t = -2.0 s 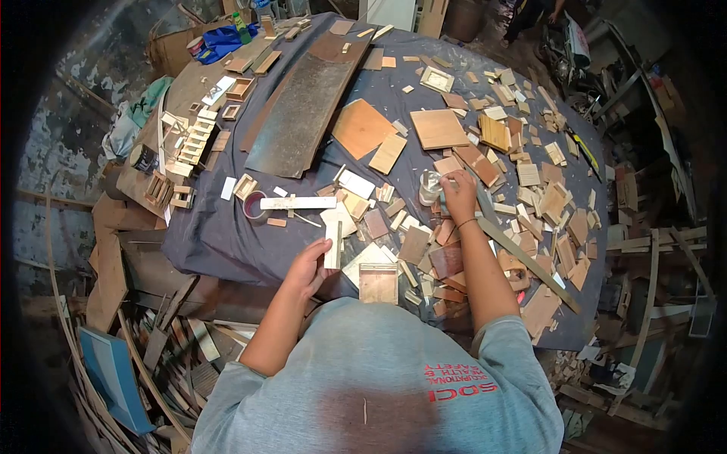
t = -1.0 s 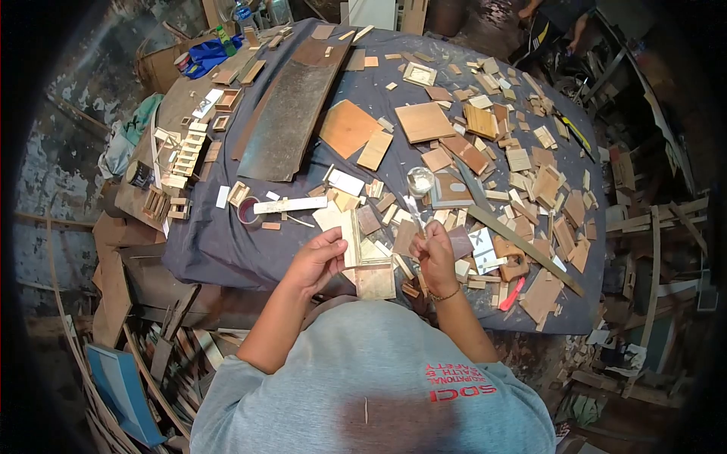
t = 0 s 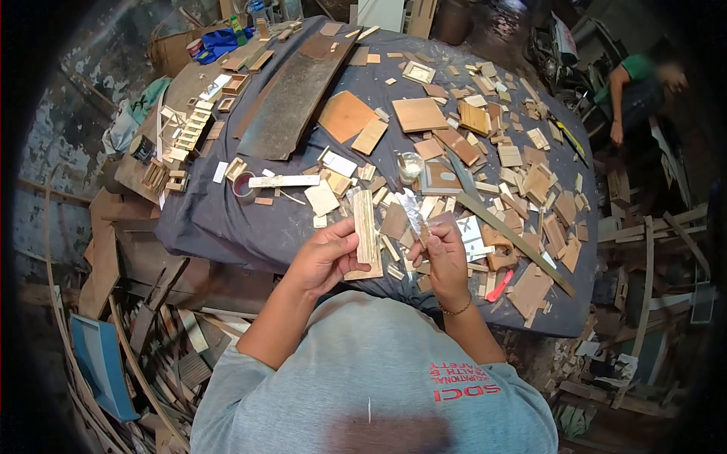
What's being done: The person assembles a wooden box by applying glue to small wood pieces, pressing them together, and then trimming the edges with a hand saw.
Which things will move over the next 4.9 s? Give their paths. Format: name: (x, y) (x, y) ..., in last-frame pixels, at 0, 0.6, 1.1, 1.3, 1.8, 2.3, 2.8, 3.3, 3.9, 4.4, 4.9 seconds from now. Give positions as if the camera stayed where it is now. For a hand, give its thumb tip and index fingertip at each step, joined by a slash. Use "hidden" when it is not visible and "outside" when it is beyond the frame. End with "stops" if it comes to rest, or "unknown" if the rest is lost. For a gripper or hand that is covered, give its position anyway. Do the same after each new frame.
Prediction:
layered plywood strip: (365, 227) (381, 248) (397, 250) (400, 250) (401, 248) (402, 249) (397, 240) (397, 252) (402, 249) (413, 245) (420, 245)
flat glue spreader: (412, 215) (422, 246) (436, 244) (443, 240) (431, 238) (440, 235) (417, 266) (437, 241) (446, 232) (436, 218) (429, 215)
left hand: (355, 232)/(372, 219) (370, 255)/(391, 242) (386, 253)/(408, 242) (388, 251)/(410, 241) (389, 246)/(410, 242) (388, 250)/(412, 242) (383, 239)/(405, 232) (384, 251)/(406, 242) (388, 249)/(412, 240) (401, 248)/(428, 240) (416, 246)/(427, 237)
right hand: (431, 236)/(425, 235) (441, 266)/(449, 255) (452, 266)/(464, 260) (456, 263)/(469, 258) (446, 260)/(455, 254) (454, 259)/(465, 252) (440, 284)/(448, 276) (469, 249)/(465, 255) (473, 249)/(470, 249) (454, 241)/(449, 236) (434, 246)/(433, 245)

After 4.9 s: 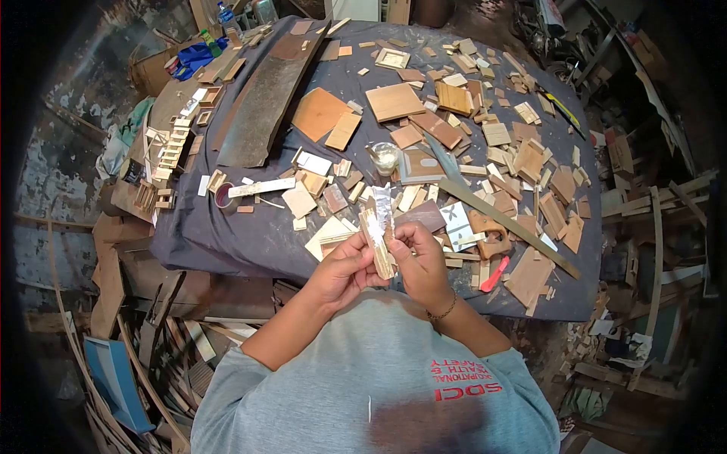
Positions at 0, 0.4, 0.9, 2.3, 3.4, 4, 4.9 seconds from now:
layered plywood strip: (377, 244) (372, 245) (366, 241) (371, 243) (361, 228) (370, 251) (387, 247)
flat glue spreader: (384, 211) (399, 215) (355, 256) (405, 233) (377, 246) (422, 244) (426, 217)
left hand: (370, 247)/(387, 235) (359, 248)/(380, 241) (351, 250)/(371, 241) (358, 243)/(379, 238) (345, 235)/(366, 230) (357, 249)/(378, 246) (373, 248)/(392, 245)
right hand: (392, 244)/(392, 244) (406, 243)/(406, 241) (381, 265)/(385, 257) (431, 241)/(425, 248) (405, 270)/(408, 260) (453, 251)/(447, 254) (456, 231)/(453, 235)

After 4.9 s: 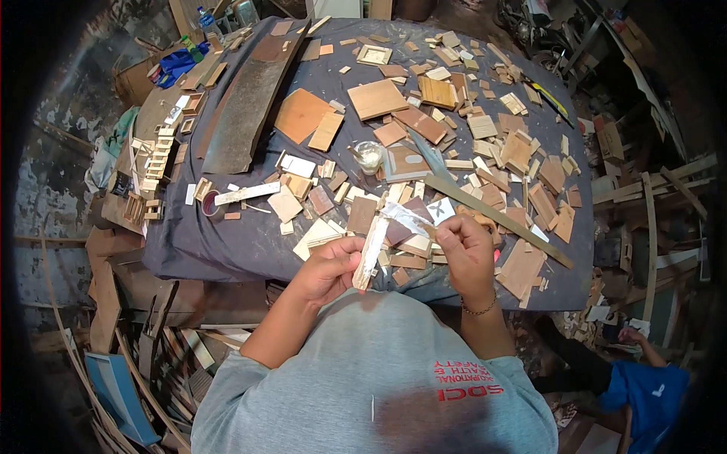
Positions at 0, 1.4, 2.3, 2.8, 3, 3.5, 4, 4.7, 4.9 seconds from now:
flat glue spreader: (408, 219) (408, 225) (400, 243) (418, 231) (405, 244) (404, 249) (395, 255) (393, 279) (390, 285)
left hand: (355, 254)/(376, 249) (354, 240)/(378, 232) (360, 247)/(382, 244) (362, 255)/(382, 255) (362, 253)/(384, 250) (366, 257)/(385, 260) (361, 251)/(380, 250) (367, 250)/(381, 242) (374, 259)/(388, 253)
right hand: (440, 233)/(437, 236) (431, 240)/(434, 234) (425, 261)/(429, 254) (439, 249)/(436, 251) (433, 259)/(438, 255) (430, 273)/(434, 268) (424, 279)/(426, 273) (426, 272)/(422, 281) (424, 277)/(422, 287)

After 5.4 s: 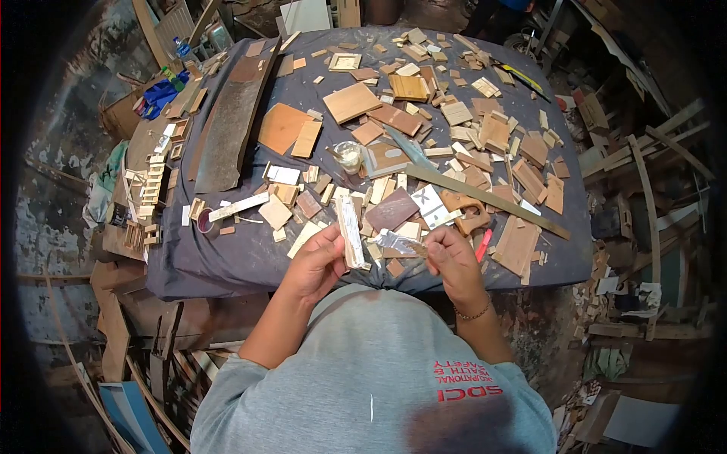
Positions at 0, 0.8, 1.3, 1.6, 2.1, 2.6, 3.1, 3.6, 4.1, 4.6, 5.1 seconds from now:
layered plywood strip: (350, 232) (352, 243) (350, 236) (358, 235) (337, 228) (336, 228) (333, 227) (320, 231) (334, 227) (350, 242) (348, 238)
flat glue spreader: (400, 243) (389, 263) (376, 276) (358, 270) (380, 252) (372, 244) (370, 248) (363, 250) (352, 254) (364, 219) (356, 216)
left hand: (342, 233)/(359, 223) (341, 249)/(359, 239) (339, 241)/(358, 231) (345, 246)/(364, 236) (323, 233)/(341, 222) (324, 233)/(328, 230) (322, 235)/(340, 226) (305, 239)/(329, 228) (324, 239)/(339, 227) (336, 247)/(356, 238) (334, 241)/(354, 233)
right hand: (430, 245)/(425, 250) (415, 253)/(416, 257) (403, 262)/(406, 266) (387, 257)/(389, 263) (408, 246)/(412, 251) (400, 244)/(408, 243) (397, 250)/(405, 242) (398, 258)/(397, 249) (384, 259)/(385, 250) (394, 230)/(395, 222) (388, 221)/(389, 215)

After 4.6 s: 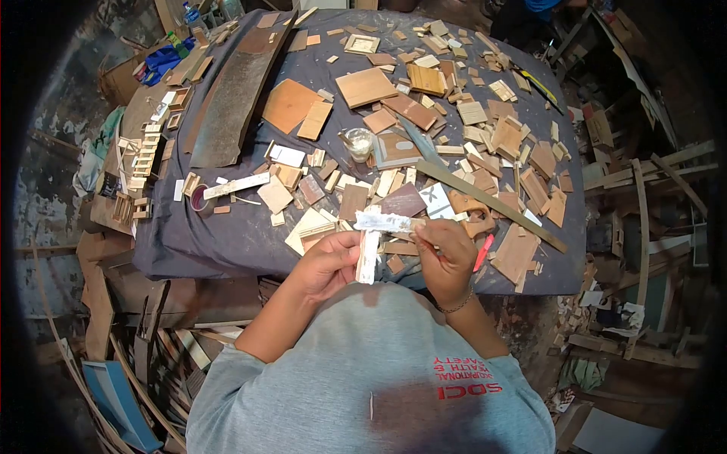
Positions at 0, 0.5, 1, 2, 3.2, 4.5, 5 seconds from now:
layered plywood strip: (368, 245) (366, 241) (352, 232) (245, 230) (312, 191) (346, 205) (345, 209)
flat glue spreader: (385, 222) (378, 216) (363, 210) (345, 142) (355, 111) (351, 156) (369, 144)
left hand: (353, 250)/(374, 241) (351, 243)/(372, 235) (335, 234)/(355, 226) (238, 233)/(242, 232) (300, 197)/(315, 192) (330, 206)/(349, 210) (336, 212)/(357, 213)
right hand: (415, 237)/(419, 230) (409, 227)/(413, 221) (397, 223)/(400, 218) (367, 148)/(365, 141) (385, 128)/(387, 127) (391, 183)/(394, 181) (394, 171)/(396, 172)

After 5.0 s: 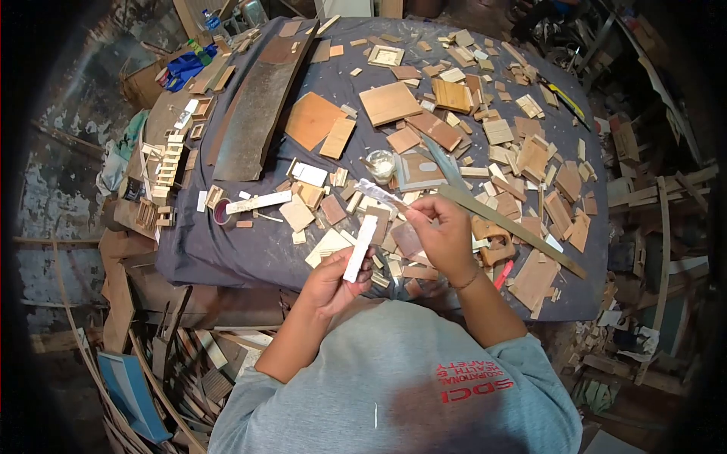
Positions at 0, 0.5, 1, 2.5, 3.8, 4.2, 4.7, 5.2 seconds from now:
layered plywood strip: (360, 247) (362, 237) (372, 251) (314, 259) (303, 245) (267, 243) (274, 260) (257, 257)
flat glue spreader: (382, 195) (349, 262) (389, 189) (346, 165) hidden hidden hidden hidden
small square wooden box: (340, 276) (340, 276) (340, 276) (340, 276) (325, 249) (292, 234) (276, 225) (263, 219)
short pale wood strip: hidden hidden hidden hidden (384, 236) (340, 224) (327, 219) (318, 205)
left hand: (351, 251)/(372, 251) (354, 251)/(367, 243) (358, 257)/(375, 256) (315, 268)/(314, 256) (312, 251)/(314, 239) (269, 249)/(285, 226) (217, 219)/(284, 214) (224, 218)/(285, 200)
right hand: (410, 213)/(412, 213) (386, 264)/(390, 258) (415, 206)/(419, 199) (325, 262)/(317, 247) (375, 242)/(376, 235) (331, 232)/(326, 225) (315, 222)/(311, 214) (293, 217)/(292, 199)

